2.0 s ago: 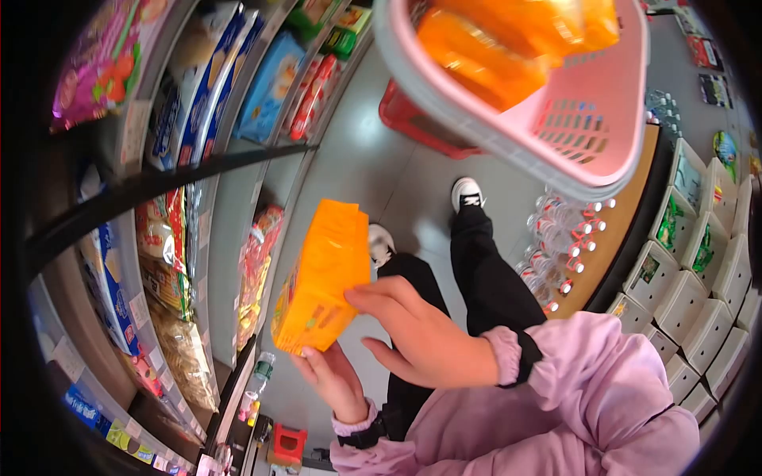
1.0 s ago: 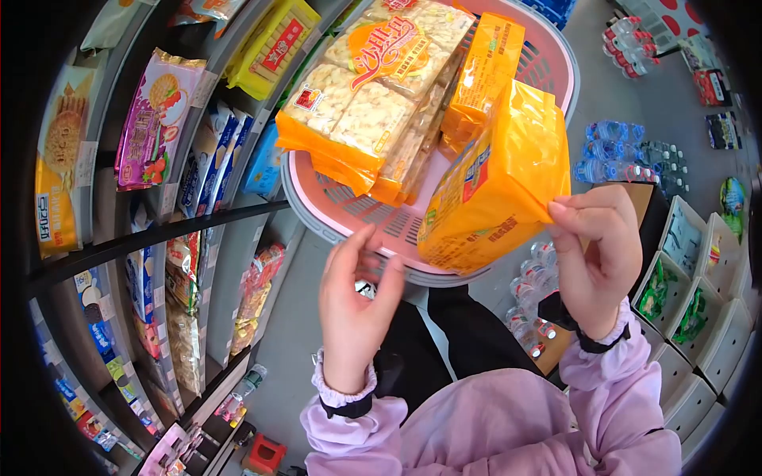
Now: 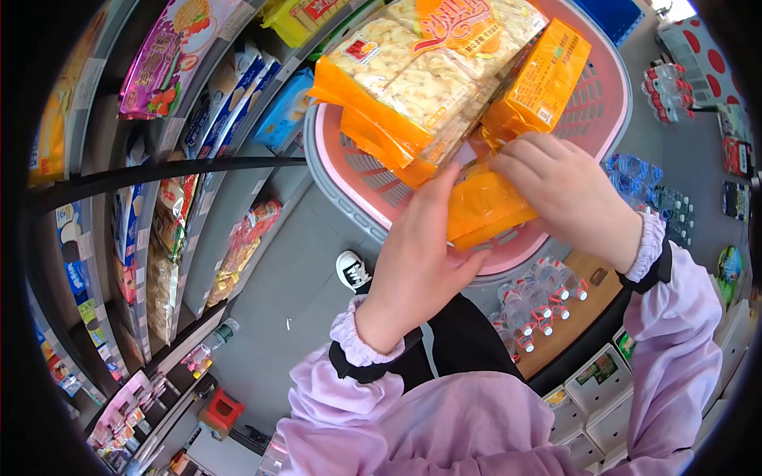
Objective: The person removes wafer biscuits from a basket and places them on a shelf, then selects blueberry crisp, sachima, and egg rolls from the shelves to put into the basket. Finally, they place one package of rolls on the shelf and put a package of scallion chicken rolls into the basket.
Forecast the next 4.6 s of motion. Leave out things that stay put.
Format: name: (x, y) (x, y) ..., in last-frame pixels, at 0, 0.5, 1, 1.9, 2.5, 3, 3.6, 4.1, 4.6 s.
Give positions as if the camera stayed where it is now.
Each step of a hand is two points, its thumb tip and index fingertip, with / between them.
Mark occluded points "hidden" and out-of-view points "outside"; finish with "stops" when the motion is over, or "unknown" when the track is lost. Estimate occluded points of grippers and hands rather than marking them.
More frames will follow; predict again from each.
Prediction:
orange snack package: (491, 205) (468, 195) (472, 173) (487, 191) stops
left hand: (479, 249)/(457, 169) (465, 246)/(461, 198) (456, 206)/(457, 192) (406, 274)/(411, 256) (290, 312)/(296, 300) (255, 392)/(254, 378) (219, 456)/(204, 439) outside/(232, 463) outside
right hand: (525, 192)/(507, 164) (507, 199)/(470, 171) (489, 174)/(466, 159) (500, 227)/(468, 189) (326, 345)/(314, 326) (335, 439)/(322, 422) outside outside outside

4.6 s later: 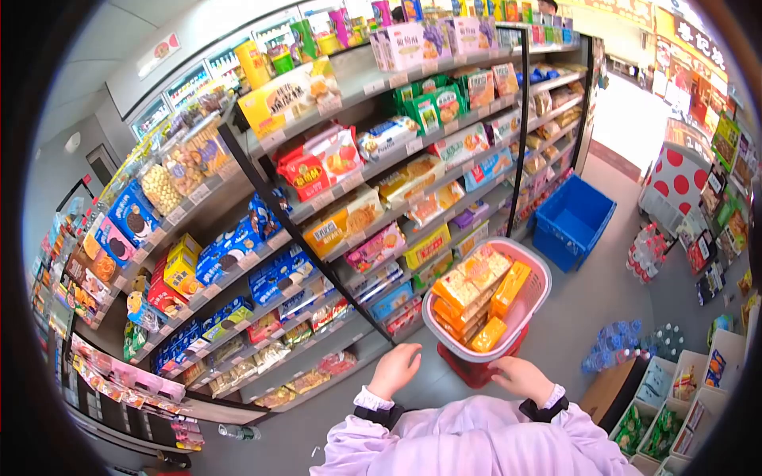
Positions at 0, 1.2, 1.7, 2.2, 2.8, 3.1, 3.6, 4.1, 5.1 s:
left hand: (420, 357)/(420, 348) (348, 350)/(351, 344) (383, 337)/(377, 326) (384, 311)/(375, 305) (373, 301)/(371, 301) (373, 301)/(372, 300) (372, 296)/(369, 293) (370, 297)/(365, 299) (365, 298)/(367, 296)
right hand: (496, 379)/(493, 367) (382, 351)/(382, 342) (402, 339)/(406, 329) (402, 296)/(414, 290) (399, 293)/(409, 284) (397, 291)/(405, 285) (397, 278)/(404, 274) (395, 279)/(396, 272) (396, 272)/(404, 272)

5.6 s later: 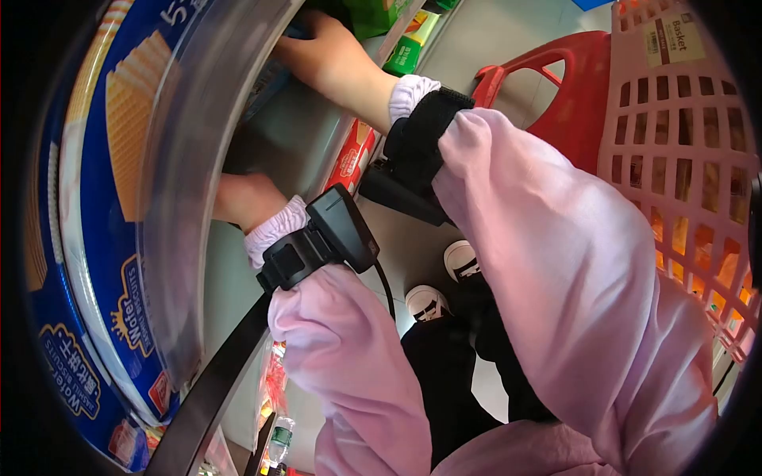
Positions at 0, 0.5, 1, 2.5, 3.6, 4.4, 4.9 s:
light blue wafer roll package: (264, 89) (276, 107) (287, 155) outside outside (233, 445) (239, 449)
left hand: (175, 184)/(178, 182) (192, 198)/(193, 187) (197, 249)/(210, 199) outside outside (234, 461)/(231, 456) (247, 464)/(241, 463)
right hand: (267, 45)/(289, 23) (314, 26)/(333, 39) (355, 3)/(379, 9) outside outside (228, 447)/(220, 441) (249, 450)/(241, 445)

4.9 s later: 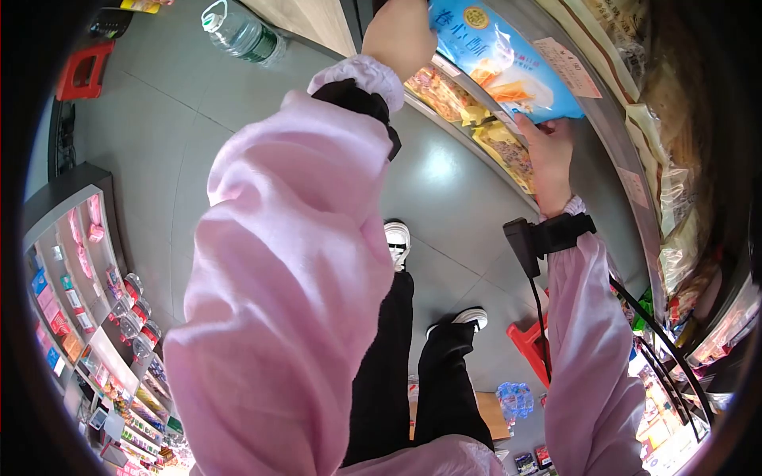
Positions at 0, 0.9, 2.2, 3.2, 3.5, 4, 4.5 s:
light blue wafer roll package: (502, 62) (470, 47) stops
left hand: (426, 21)/outside (426, 280)/(430, 255) (605, 412)/(610, 404) (631, 323)/(646, 323) (644, 329)/(650, 320) (654, 313)/(654, 306) (654, 304)/(653, 298)
right hand: (522, 112)/(534, 102) (476, 279)/(479, 255) (595, 425)/(599, 417) (635, 336)/(632, 330) (643, 334)/(647, 330) (648, 325)/(642, 320) (655, 316)/(653, 302)

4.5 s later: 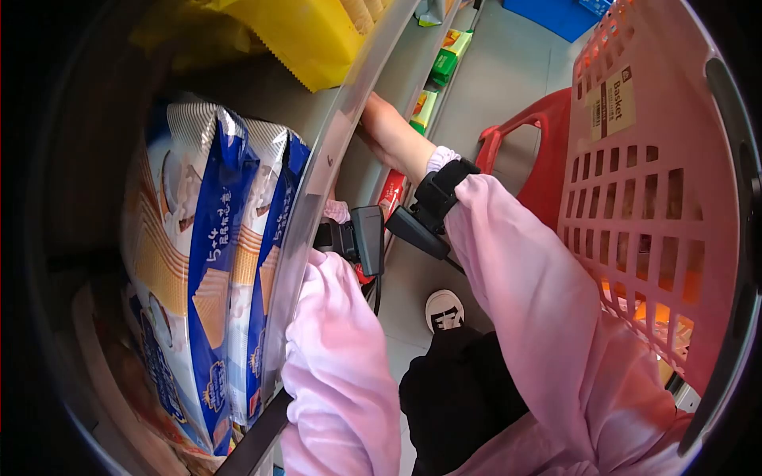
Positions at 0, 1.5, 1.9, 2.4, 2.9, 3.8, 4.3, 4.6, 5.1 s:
green egg roll packs: hidden (338, 174) (332, 183) (326, 183) (324, 224) (452, 407) outside outside outside
left hand: (317, 127)/(317, 118) (276, 232)/(294, 209) (268, 237)/(287, 211) (269, 228)/(288, 207) (271, 269)/(289, 236) (424, 435)/(429, 403) outside outside outside/(273, 472)
right hand: (343, 82)/(336, 83) (368, 94)/(375, 88) (354, 102)/(377, 93) (351, 93)/(348, 97) (354, 110)/(358, 127) (551, 358)/(527, 330) outside/(457, 462) outside outside/(279, 465)

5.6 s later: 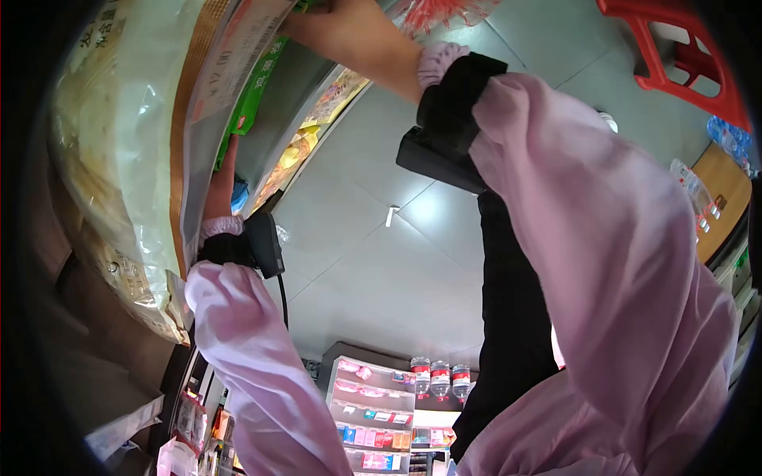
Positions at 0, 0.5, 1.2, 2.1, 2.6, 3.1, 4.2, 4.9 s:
green egg roll packs: (254, 86) (276, 83) (278, 73) (277, 86) stops
left hand: (237, 133)/(203, 115) (218, 162)/(198, 144) (241, 143)/(214, 133) (249, 145)/(223, 131) (274, 176)/(237, 174) (556, 180)/(542, 157) unknown
right hand: (276, 19)/outside (339, 12)/outside (345, 11)/outside (296, 55)/(297, 21) (386, 67)/outside (616, 193)/(601, 165) unknown

